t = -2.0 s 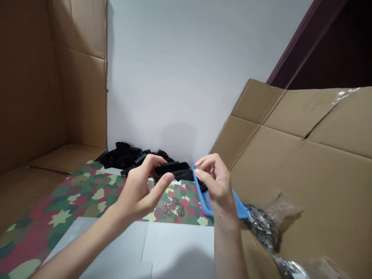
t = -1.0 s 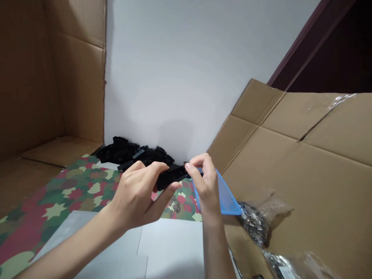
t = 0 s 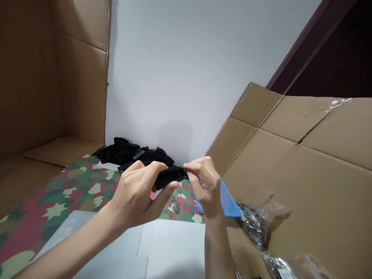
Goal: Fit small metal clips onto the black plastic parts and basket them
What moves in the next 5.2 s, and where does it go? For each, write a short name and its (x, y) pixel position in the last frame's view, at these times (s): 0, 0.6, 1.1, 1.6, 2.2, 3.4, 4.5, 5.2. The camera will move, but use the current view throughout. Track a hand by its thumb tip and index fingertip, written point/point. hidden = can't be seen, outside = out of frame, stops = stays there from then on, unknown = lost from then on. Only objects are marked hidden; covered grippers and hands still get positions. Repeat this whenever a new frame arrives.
black plastic housing: (171, 176) (169, 173) (174, 174) (160, 180) (161, 180) (161, 179) (160, 205) (161, 218)
small metal clip: (184, 167) (182, 166) (187, 167) hidden hidden (175, 173) hidden (161, 180)
left hand: (175, 179)/(169, 173) (173, 176)/(165, 174) (169, 176)/(165, 171) (172, 178)/(169, 186) (172, 178)/(167, 185) (172, 175)/(166, 180) (155, 177)/(161, 176) (156, 189)/(158, 184)
right hand: (191, 169)/(182, 172) (192, 171)/(178, 168) (184, 178)/(183, 165) (168, 189)/(166, 179) (166, 188)/(166, 178) (175, 180)/(178, 178) (157, 210)/(163, 199) (159, 224)/(161, 209)

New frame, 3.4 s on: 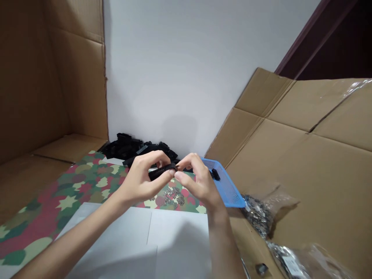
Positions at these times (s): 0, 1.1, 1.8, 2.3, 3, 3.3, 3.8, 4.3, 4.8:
black plastic housing: (162, 171) (161, 197) (162, 208) (195, 175) (197, 170) (194, 168) (195, 164) (202, 174) (199, 181)
small metal clip: (176, 166) hidden (161, 172) (201, 152) (209, 151) (210, 153) (212, 155) (226, 168) (220, 178)
small metal clip: hidden hidden hidden hidden (150, 162) (152, 162) (161, 162) (174, 178) (175, 176)
left hand: (173, 168)/(168, 172) (155, 170)/(162, 168) (155, 181)/(158, 176) (151, 174)/(144, 175) (152, 160)/(148, 163) (157, 155)/(155, 159) (163, 157)/(163, 164) (176, 177)/(165, 178) (181, 183)/(168, 176)
right hand: (177, 172)/(179, 170) (158, 201)/(165, 191) (159, 214)/(163, 200) (196, 174)/(194, 173) (198, 176)/(195, 171) (192, 176)/(191, 169) (190, 172)/(194, 164) (194, 185)/(202, 172) (185, 191)/(196, 177)

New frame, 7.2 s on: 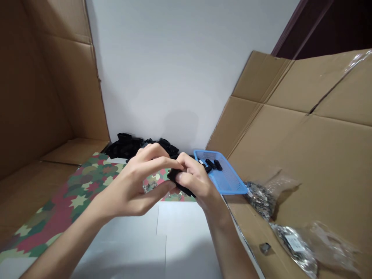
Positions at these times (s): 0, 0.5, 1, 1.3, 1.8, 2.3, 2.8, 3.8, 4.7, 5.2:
black plastic housing: (180, 181) (176, 173) (177, 171) (180, 188) (185, 192) hidden (179, 183) (171, 233) (172, 262) (169, 268)
left hand: (171, 179)/(185, 171) (172, 175)/(169, 172) (171, 175)/(170, 170) (170, 180)/(186, 167) (173, 182)/(179, 176) (168, 173)/(178, 156) (167, 270)/(162, 238) (149, 250)/(147, 239) (162, 260)/(160, 266) (163, 262)/(161, 266)
right hand: (173, 174)/(179, 175) (176, 174)/(173, 172) (175, 171)/(175, 170) (180, 176)/(168, 179) (178, 179)/(171, 192) (191, 189)/(169, 178) (174, 165)/(171, 171) (168, 231)/(170, 232) (187, 226)/(167, 235) (183, 235)/(164, 241)

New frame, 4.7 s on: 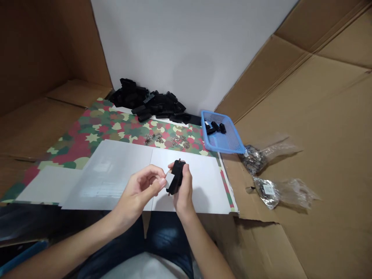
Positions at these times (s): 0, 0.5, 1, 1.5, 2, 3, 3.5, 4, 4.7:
black plastic housing: (176, 177) (173, 180) (175, 180) (175, 179) (172, 181) (219, 125) (219, 125) (219, 125) hidden
black plastic housing: hidden hidden hidden hidden hidden hidden hidden (142, 114) (158, 89)
left hand: (166, 178)/(164, 182) (166, 180)/(164, 182) (169, 179)/(167, 181) (170, 177)/(167, 181) (164, 170)/(165, 168) (150, 181)/(151, 171) (137, 177)/(140, 171) (143, 119)/(140, 118) (150, 83)/(148, 100)
right hand: (187, 163)/(170, 168) (183, 169)/(167, 171) (184, 168)/(168, 170) (185, 167)/(168, 169) (182, 168)/(167, 172) (239, 119)/(240, 119) (186, 147)/(189, 144) (185, 147)/(187, 143) (190, 110)/(191, 111)

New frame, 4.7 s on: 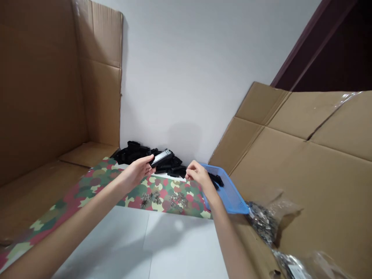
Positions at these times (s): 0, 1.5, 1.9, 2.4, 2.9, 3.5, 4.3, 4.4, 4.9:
black plastic housing: (161, 158) (161, 188) (162, 189) (163, 194) (162, 193) (163, 195) (162, 182) stops
small metal clip: (187, 177) (178, 176) (177, 176) (178, 185) (174, 189) (175, 190) hidden hidden hidden
left hand: (155, 155)/(152, 167) (170, 173)/(172, 176) (171, 173)/(171, 177) (173, 178)/(179, 182) (176, 187)/(171, 191) (176, 190)/(169, 192) (172, 179)/(167, 182) stops
right hand: (187, 171)/(188, 172) (184, 178)/(179, 176) (181, 177)/(179, 173) (175, 191)/(177, 185) (176, 190)/(176, 190) (175, 192)/(175, 191) (171, 186)/(175, 182) stops

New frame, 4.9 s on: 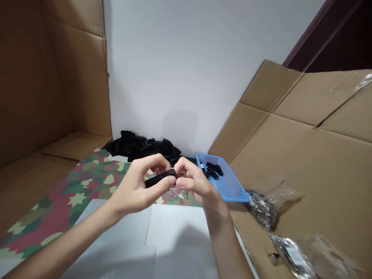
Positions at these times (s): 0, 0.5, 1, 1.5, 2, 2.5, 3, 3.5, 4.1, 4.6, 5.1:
black plastic housing: (161, 178) (163, 176) (163, 172) (163, 171) (162, 173) (164, 173) (162, 194) (164, 192) (168, 182) (191, 161) (193, 159)
small metal clip: hidden hidden hidden hidden hidden (178, 170) (181, 183) (179, 180) (193, 162) (203, 147) hidden
small metal clip: hidden hidden hidden hidden hidden hidden hidden hidden hidden (152, 180) (163, 165)
left hand: (173, 174)/(167, 178) (176, 174)/(169, 179) (170, 171)/(165, 178) (169, 171)/(163, 177) (170, 171)/(166, 175) (173, 168)/(166, 174) (179, 184)/(173, 188) (181, 180)/(176, 188) (166, 163)/(179, 166) (153, 179)/(147, 182) (163, 162)/(159, 166)
right hand: (174, 182)/(176, 177) (176, 179)/(177, 176) (171, 171)/(172, 176) (171, 171)/(172, 177) (174, 172)/(174, 173) (185, 172)/(189, 173) (180, 177)/(183, 192) (179, 175)/(182, 188) (163, 188)/(162, 174) (189, 164)/(190, 158) (192, 162)/(192, 156)

